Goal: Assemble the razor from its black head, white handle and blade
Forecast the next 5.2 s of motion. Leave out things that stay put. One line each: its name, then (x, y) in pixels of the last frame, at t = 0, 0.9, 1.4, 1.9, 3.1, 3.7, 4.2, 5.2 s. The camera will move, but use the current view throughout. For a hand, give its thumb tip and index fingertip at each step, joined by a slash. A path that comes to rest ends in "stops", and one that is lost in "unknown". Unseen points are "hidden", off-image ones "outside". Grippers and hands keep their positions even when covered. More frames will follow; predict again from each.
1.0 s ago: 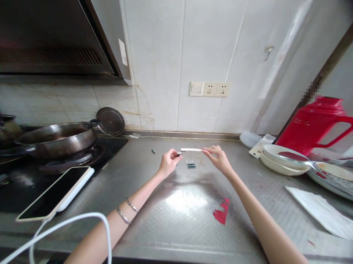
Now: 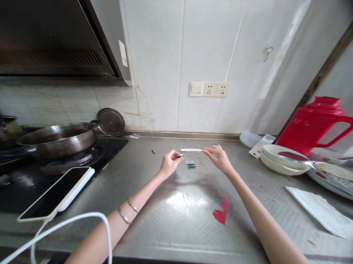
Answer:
white toothbrush: (197, 150) (199, 151) (200, 146) (196, 152) (183, 170) (193, 160) (187, 164) (193, 163)
left hand: (184, 159)/(180, 158) (183, 157)/(180, 157) (177, 152)/(175, 154) (176, 153)/(179, 156) (172, 154)/(174, 159) (176, 157)/(178, 162) (178, 158)/(179, 161) (180, 160)/(180, 163)
right hand: (204, 152)/(200, 151) (206, 152)/(203, 152) (202, 152)/(197, 152) (197, 159)/(193, 155) (189, 179)/(185, 169) (190, 176)/(191, 165) (187, 179)/(187, 168) (190, 181)/(190, 169)

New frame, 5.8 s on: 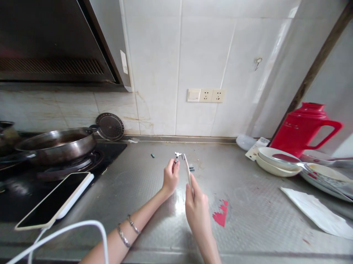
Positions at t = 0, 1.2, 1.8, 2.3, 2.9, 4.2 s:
white toothbrush: (189, 172) (194, 168) (197, 174) (191, 171) (198, 156) (195, 157)
black and silver razor handle: (176, 161) (179, 164) (179, 164) (177, 165) (176, 168) (174, 171)
right hand: (188, 185)/(189, 174) (198, 183)/(195, 170) (200, 187)/(197, 174) (191, 187)/(191, 174) (202, 169)/(195, 163) (196, 153)/(199, 165)

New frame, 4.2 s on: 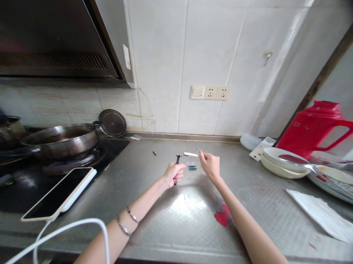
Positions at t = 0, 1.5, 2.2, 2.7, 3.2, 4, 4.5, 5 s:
white toothbrush: (197, 155) (197, 155) (185, 159) (181, 173) (181, 172) (190, 165) (191, 163) (190, 166)
black and silver razor handle: (176, 169) (176, 164) (177, 160) (176, 160) (176, 159) (175, 159) (176, 165) (175, 164)
left hand: (188, 166)/(178, 169) (184, 162)/(173, 166) (185, 157)/(179, 164) (185, 156)/(179, 165) (185, 156)/(178, 164) (184, 159)/(176, 165) (183, 166)/(177, 171) (183, 164)/(174, 169)
right hand: (199, 152)/(202, 164) (199, 152)/(201, 165) (185, 159)/(182, 165) (181, 167)/(178, 175) (182, 168)/(179, 176) (190, 162)/(185, 168) (189, 160)/(195, 169) (191, 163)/(198, 170)

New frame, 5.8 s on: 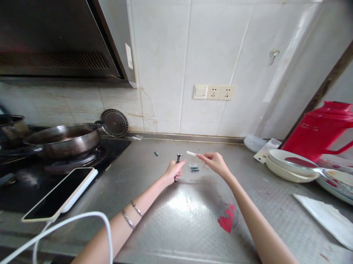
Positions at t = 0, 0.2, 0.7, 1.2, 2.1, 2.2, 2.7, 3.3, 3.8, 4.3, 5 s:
white toothbrush: (199, 156) (198, 156) (193, 162) (194, 163) (200, 158) (202, 155) (194, 176) (188, 182) stops
black and silver razor handle: (178, 166) (182, 172) (182, 176) (183, 177) (184, 174) (182, 171) (172, 163) stops
left hand: (186, 161)/(179, 167) (188, 166)/(184, 171) (186, 169)/(186, 173) (188, 170)/(188, 175) (188, 166)/(188, 172) (187, 164)/(187, 170) (178, 155)/(176, 161) (180, 159)/(178, 163) stops
right hand: (200, 155)/(202, 162) (198, 155)/(198, 160) (191, 161)/(195, 167) (193, 161)/(197, 168) (200, 158)/(200, 161) (201, 157)/(199, 156) (192, 168)/(193, 176) (195, 165)/(196, 169) stops

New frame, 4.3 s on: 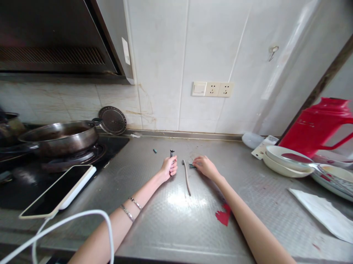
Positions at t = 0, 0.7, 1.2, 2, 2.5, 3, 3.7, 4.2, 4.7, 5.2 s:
black and silver razor handle: (171, 162) (171, 162) (170, 156) (170, 155) (174, 155) (181, 158) stops
black and green razor blade cartridge: (191, 164) (192, 163) (188, 155) (181, 155) (184, 149) (183, 148) stops
left hand: (178, 156)/(176, 161) (178, 157)/(176, 161) (177, 152)/(177, 156) (178, 154)/(177, 156) (176, 153)/(179, 155) (186, 162)/(185, 160) stops
right hand: (194, 164)/(193, 165) (195, 163)/(193, 166) (191, 155)/(189, 157) (185, 156)/(180, 155) (189, 151)/(185, 149) (188, 151)/(184, 148) (187, 150)/(183, 148) stops

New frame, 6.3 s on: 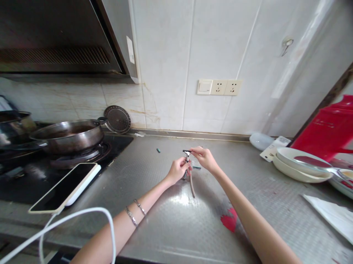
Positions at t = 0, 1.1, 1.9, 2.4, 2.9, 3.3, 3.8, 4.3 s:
black and silver razor handle: (186, 161) (185, 160) (178, 156) (181, 167) (181, 171) stops
black and green razor blade cartridge: (186, 151) (186, 150) (174, 144) (180, 158) stops
left hand: (192, 163)/(191, 164) (190, 162)/(190, 162) (184, 153)/(179, 154) (165, 148)/(169, 153) (165, 148)/(168, 152) (163, 151)/(162, 147) (162, 154)/(162, 150) (160, 152)/(159, 147)
right hand: (192, 152)/(187, 152) (192, 151)/(187, 149) (178, 165)/(181, 172) (183, 171)/(186, 177) (183, 165)/(187, 174) (202, 149)/(200, 157) (199, 155)/(199, 156) (198, 168)/(194, 158)

